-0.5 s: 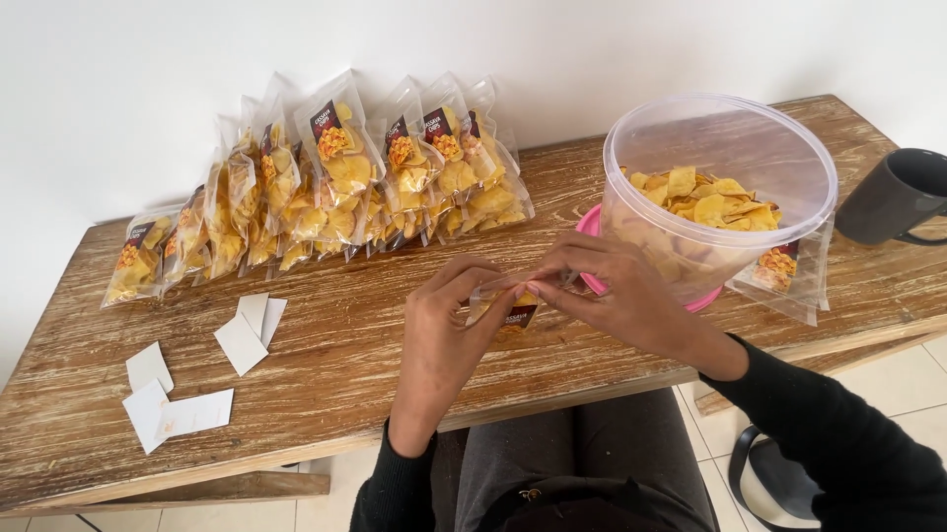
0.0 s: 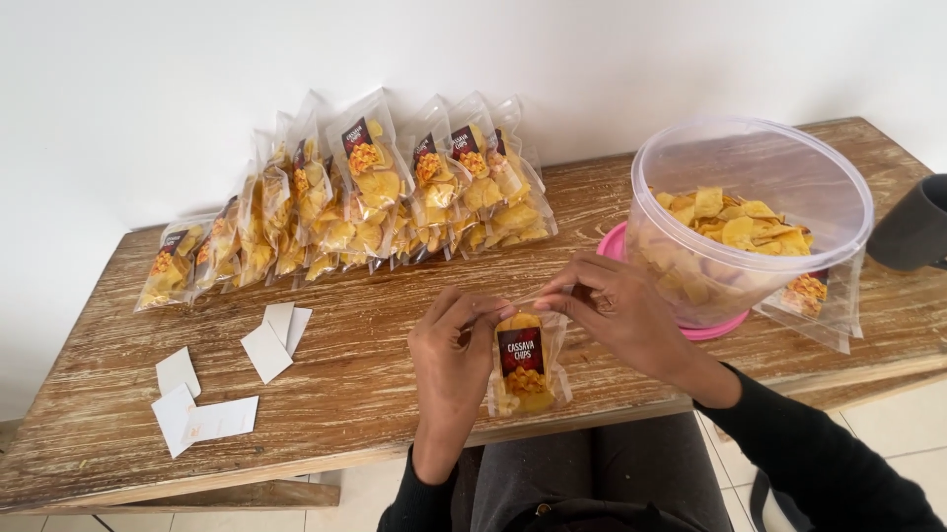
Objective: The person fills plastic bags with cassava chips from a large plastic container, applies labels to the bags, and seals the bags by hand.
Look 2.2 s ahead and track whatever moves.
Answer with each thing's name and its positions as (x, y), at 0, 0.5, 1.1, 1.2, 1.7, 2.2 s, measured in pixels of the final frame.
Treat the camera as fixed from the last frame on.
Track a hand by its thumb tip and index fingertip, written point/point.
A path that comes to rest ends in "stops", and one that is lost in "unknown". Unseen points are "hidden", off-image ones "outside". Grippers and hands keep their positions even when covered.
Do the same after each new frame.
clear labeled bag of cassava chips: (525, 362) (495, 311) (484, 300) (465, 299) (439, 123) (464, 158)
left hand: (505, 302)/(506, 308) (420, 268)/(433, 262) (419, 244)/(432, 237) (398, 238)/(416, 232) (407, 159)/(389, 129) (426, 165)/(416, 126)
right hand: (541, 300)/(547, 302) (492, 308)/(469, 250) (483, 233)/(480, 252) (502, 221)/(464, 229) (433, 102)/(467, 67) (469, 118)/(483, 75)

